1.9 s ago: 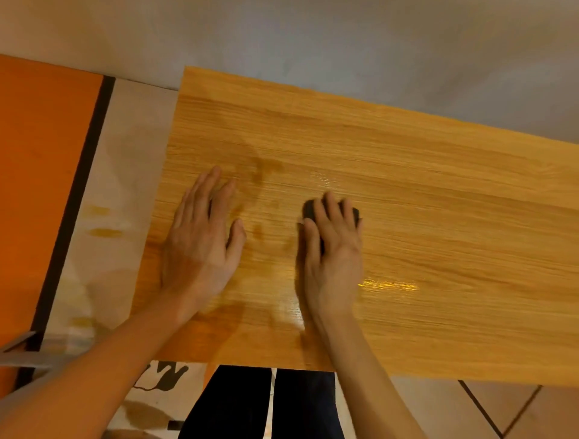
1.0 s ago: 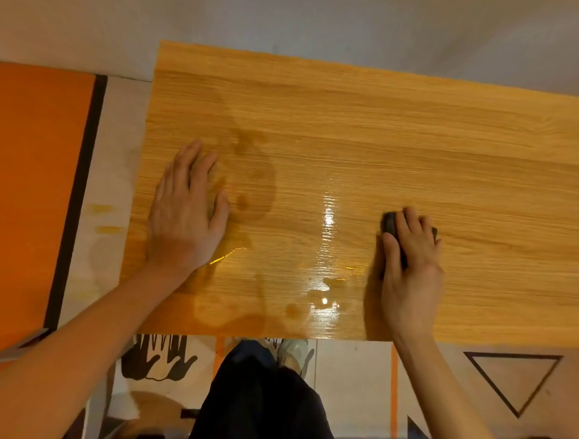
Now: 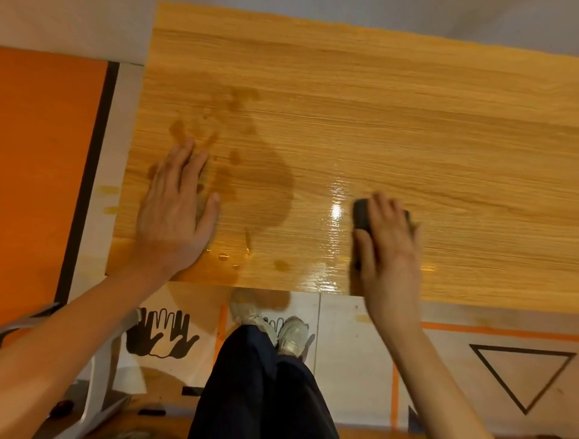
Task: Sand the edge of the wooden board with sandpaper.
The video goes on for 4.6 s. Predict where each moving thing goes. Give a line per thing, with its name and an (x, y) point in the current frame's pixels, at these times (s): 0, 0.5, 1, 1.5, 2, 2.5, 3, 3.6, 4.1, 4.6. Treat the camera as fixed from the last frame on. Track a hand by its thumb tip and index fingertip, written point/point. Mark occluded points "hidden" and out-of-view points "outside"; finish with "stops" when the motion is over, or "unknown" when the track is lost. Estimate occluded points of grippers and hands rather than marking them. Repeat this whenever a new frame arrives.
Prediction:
dark folded sandpaper: (381, 229) (338, 243) (312, 255) (345, 279) (256, 271) (194, 264) (226, 262) (212, 208) (206, 191) (210, 176)
left hand: (215, 190)/(199, 150) (214, 186)/(199, 149) (215, 187)/(200, 149) (212, 187)/(201, 148) (178, 196)/(173, 159) (167, 191)/(174, 160) (169, 189)/(176, 159) (163, 187)/(164, 151) (162, 187)/(163, 152) (161, 186)/(168, 151)
right hand: (362, 230)/(371, 199) (323, 250)/(325, 216) (302, 268)/(302, 234) (332, 296)/(336, 258) (251, 284)/(246, 250) (184, 279)/(179, 246) (210, 270)/(216, 238) (194, 209)/(190, 178) (183, 188)/(185, 159) (188, 178)/(192, 149)

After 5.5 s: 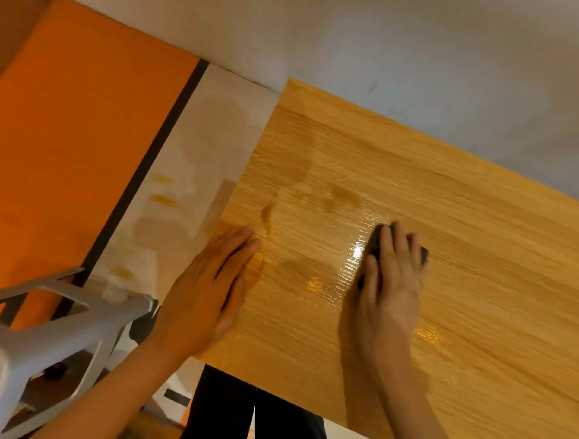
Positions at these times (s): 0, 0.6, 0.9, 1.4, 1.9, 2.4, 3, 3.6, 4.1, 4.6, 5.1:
dark folded sandpaper: (394, 258) (385, 233) (392, 229) (347, 176) (360, 162) (370, 133) (369, 111) (295, 103) (296, 106) (288, 107) (263, 137)
left hand: (244, 275)/(254, 238) (267, 194)/(285, 161) (270, 182)/(287, 149) (275, 178)/(285, 146) (279, 175)/(285, 145) (278, 177)/(285, 145) (280, 175)/(286, 144) (273, 177)/(267, 141) (230, 232)/(224, 214) stops
right hand: (378, 258)/(390, 228) (369, 225)/(383, 198) (375, 228)/(382, 198) (331, 172)/(338, 142) (344, 159)/(350, 129) (355, 133)/(358, 105) (356, 91)/(354, 100) (283, 107)/(274, 86) (288, 109)/(280, 83) (277, 102)/(268, 103) (237, 129)/(257, 144)

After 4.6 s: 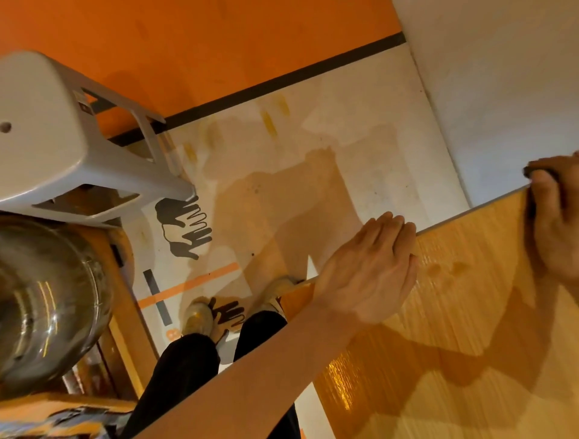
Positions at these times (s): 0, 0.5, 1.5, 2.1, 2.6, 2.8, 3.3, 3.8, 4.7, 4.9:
dark folded sandpaper: (548, 186) (518, 199) (465, 299) (467, 249) (420, 244) (510, 198) (502, 231) (498, 247) (476, 291) (365, 302)
left hand: (410, 253)/(401, 225) (407, 252)/(399, 226) (408, 254)/(396, 229) (345, 269)/(336, 238) (349, 268)/(342, 253) (351, 270)/(342, 256) (350, 262)/(339, 256) (350, 261)/(342, 255) (280, 305)/(286, 275) (282, 305)/(280, 273)
right hand: (544, 172)/(526, 162) (507, 173)/(490, 193) (444, 302)/(457, 260) (453, 249)/(446, 215) (400, 224)/(402, 234) (509, 171)/(499, 196) (504, 220)/(512, 192) (502, 243)/(518, 212) (471, 292)/(485, 254) (348, 303)/(352, 259)

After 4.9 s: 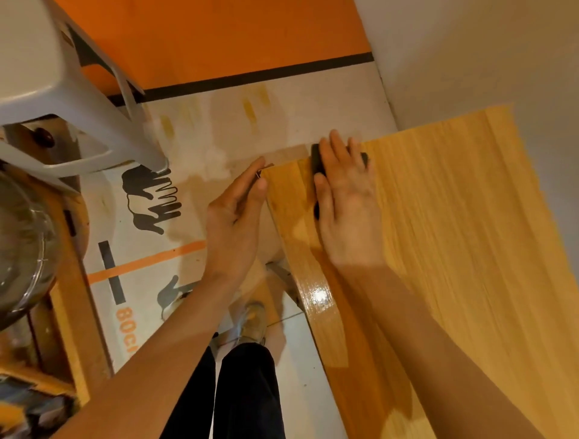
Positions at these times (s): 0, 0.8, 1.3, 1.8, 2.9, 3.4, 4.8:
dark folded sandpaper: (338, 177) (315, 252) (299, 225) (329, 152) (311, 299) (345, 309) (346, 236)
left hand: (263, 180)/(263, 156) (250, 200)/(261, 173) (250, 205)/(256, 173) (249, 206)/(257, 175) (250, 185)/(262, 159) (256, 238)/(275, 204) (315, 234)/(345, 214)
right hand: (324, 173)/(329, 138) (303, 259)/(296, 218) (286, 232)/(276, 195) (314, 136)/(310, 145) (306, 316)/(286, 280) (327, 312)/(333, 272) (356, 287)/(348, 255)

